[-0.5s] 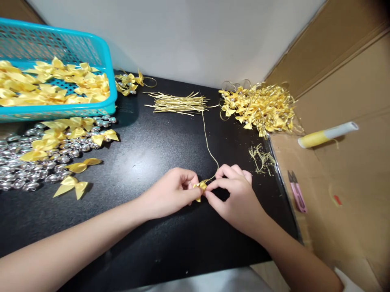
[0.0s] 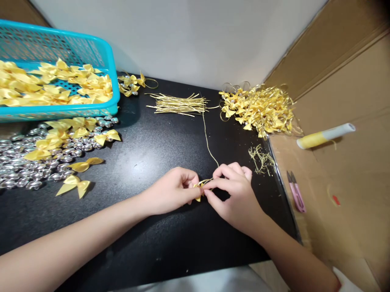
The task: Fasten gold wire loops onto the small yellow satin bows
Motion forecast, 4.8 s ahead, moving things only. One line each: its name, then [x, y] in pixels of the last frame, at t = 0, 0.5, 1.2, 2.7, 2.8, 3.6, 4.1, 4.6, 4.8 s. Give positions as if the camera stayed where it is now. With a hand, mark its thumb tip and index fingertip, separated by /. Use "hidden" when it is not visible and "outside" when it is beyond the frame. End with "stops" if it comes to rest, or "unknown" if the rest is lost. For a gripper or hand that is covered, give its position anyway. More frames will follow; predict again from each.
small yellow satin bow: [199, 190] [201, 186] [169, 134] [183, 156] [190, 159] [196, 177] [196, 180] [196, 184] [197, 185]
thin gold wire cord: [211, 154] [211, 155] [217, 170] [247, 163] [246, 171] [230, 166] stops
left hand: [204, 192]/[195, 199] [203, 186]/[192, 193] [170, 136]/[162, 143] [182, 161]/[175, 165] [190, 166]/[182, 169] [195, 178]/[188, 187] [194, 178]/[187, 189] [194, 183]/[187, 192] [195, 184]/[189, 192]
right hand: [207, 187]/[205, 192] [210, 187]/[209, 196] [267, 204]/[268, 224] [350, 133]/[357, 133] [313, 127]/[318, 127] [206, 187]/[218, 200] [208, 189]/[222, 199] [209, 191]/[225, 200] [207, 191]/[221, 202]

